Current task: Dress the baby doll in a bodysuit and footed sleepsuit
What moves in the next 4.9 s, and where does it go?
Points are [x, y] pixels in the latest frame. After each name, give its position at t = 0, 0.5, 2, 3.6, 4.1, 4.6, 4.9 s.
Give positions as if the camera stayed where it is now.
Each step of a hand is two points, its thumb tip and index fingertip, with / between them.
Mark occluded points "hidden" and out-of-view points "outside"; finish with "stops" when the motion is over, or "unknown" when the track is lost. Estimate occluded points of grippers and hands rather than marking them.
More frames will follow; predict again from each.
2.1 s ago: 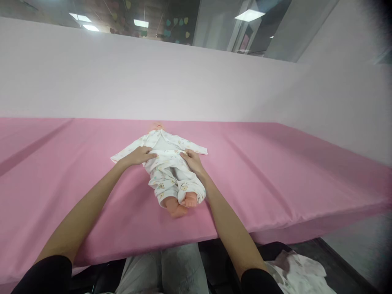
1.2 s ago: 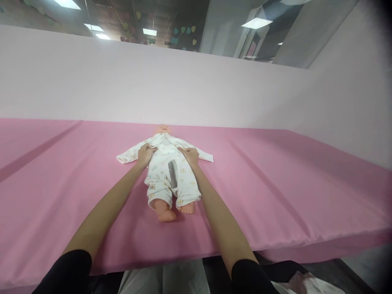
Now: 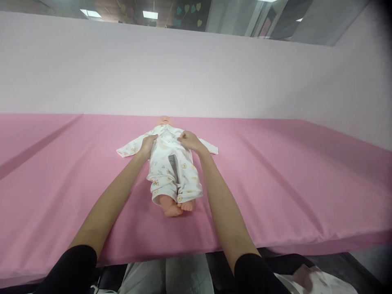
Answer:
white patterned baby pants: [173, 169] [174, 169] [174, 170] [179, 164] [179, 162] [179, 163] [174, 164]
right hand: [180, 140]/[181, 140] [178, 140]/[178, 141] [180, 138]/[187, 146] [188, 152]/[186, 154] [185, 153]/[185, 154] unknown

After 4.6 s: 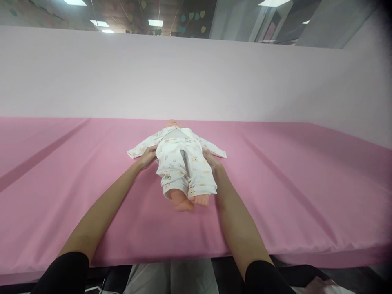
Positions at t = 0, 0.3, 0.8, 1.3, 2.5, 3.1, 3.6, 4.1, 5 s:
white patterned baby pants: [184, 166] [180, 166] [180, 166] [181, 165] [179, 167] [177, 166] [175, 166] [173, 168] [175, 170]
left hand: [161, 156]/[167, 149] [159, 155]/[166, 148] [159, 156]/[165, 148] [161, 154]/[163, 152] [159, 151]/[160, 147] [159, 146]/[160, 148] [159, 139]/[157, 144] [160, 139]/[158, 142] [166, 139]/[166, 139]

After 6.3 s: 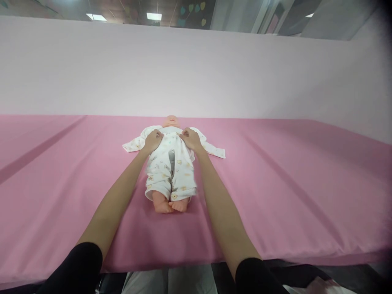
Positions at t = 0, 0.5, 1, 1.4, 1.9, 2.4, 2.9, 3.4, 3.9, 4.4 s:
left hand: [162, 135]/[161, 136] [162, 136]/[160, 141] [155, 145]/[152, 147] [150, 154]/[156, 151] [151, 155]/[157, 152] [155, 152]/[159, 148] [162, 150]/[162, 145] [156, 148]/[154, 147] [155, 145]/[149, 145] [154, 142]/[156, 142]
right hand: [180, 135]/[182, 136] [181, 136]/[185, 140] [187, 146]/[187, 144] [188, 156]/[186, 150] [188, 154]/[186, 149] [189, 148]/[193, 146] [185, 146]/[192, 146] [185, 144]/[187, 142] [189, 142]/[191, 141] [189, 140]/[188, 141]

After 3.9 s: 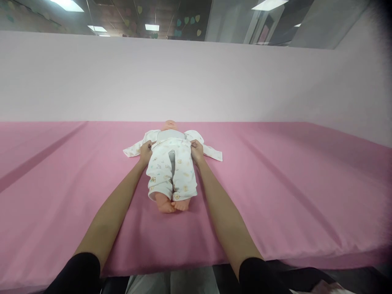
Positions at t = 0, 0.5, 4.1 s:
right hand: [188, 146]/[190, 145] [189, 144]/[187, 145] [188, 153]/[188, 153]

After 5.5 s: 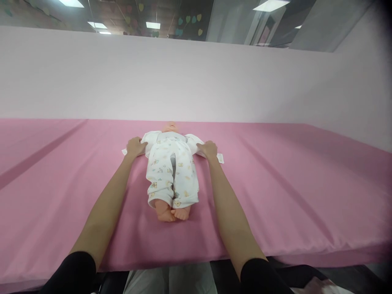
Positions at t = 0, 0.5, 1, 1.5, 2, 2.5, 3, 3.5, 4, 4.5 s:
white long-sleeved baby top: [172, 137] [172, 137] [174, 141] [172, 141] [172, 145] [172, 148] stops
left hand: [146, 142]/[143, 144] [152, 126]/[151, 130] [180, 143]/[183, 139] [161, 130]/[165, 128] [171, 142]/[171, 138] [169, 136]/[168, 138] [170, 137]/[172, 136] [169, 138]/[170, 136] stops
right hand: [199, 144]/[201, 143] [199, 129]/[199, 131] unknown

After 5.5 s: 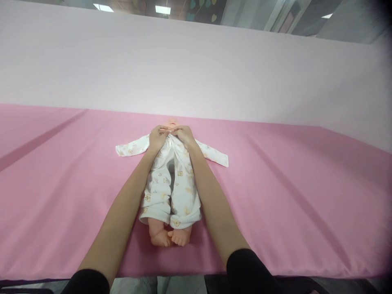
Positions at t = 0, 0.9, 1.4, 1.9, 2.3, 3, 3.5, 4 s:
left hand: [168, 132]/[168, 129] [168, 142]/[171, 143] [171, 141]/[172, 140] [170, 142]/[171, 142] [170, 140]/[172, 141] [176, 138]/[171, 130] [174, 141]/[173, 133] [174, 140]/[173, 134]
right hand: [172, 132]/[171, 133] [173, 142]/[177, 143] [178, 144]/[179, 142] [179, 140]/[178, 141] [178, 139]/[176, 141] [175, 140]/[174, 141] [174, 142]/[173, 141] [173, 143]/[172, 141]

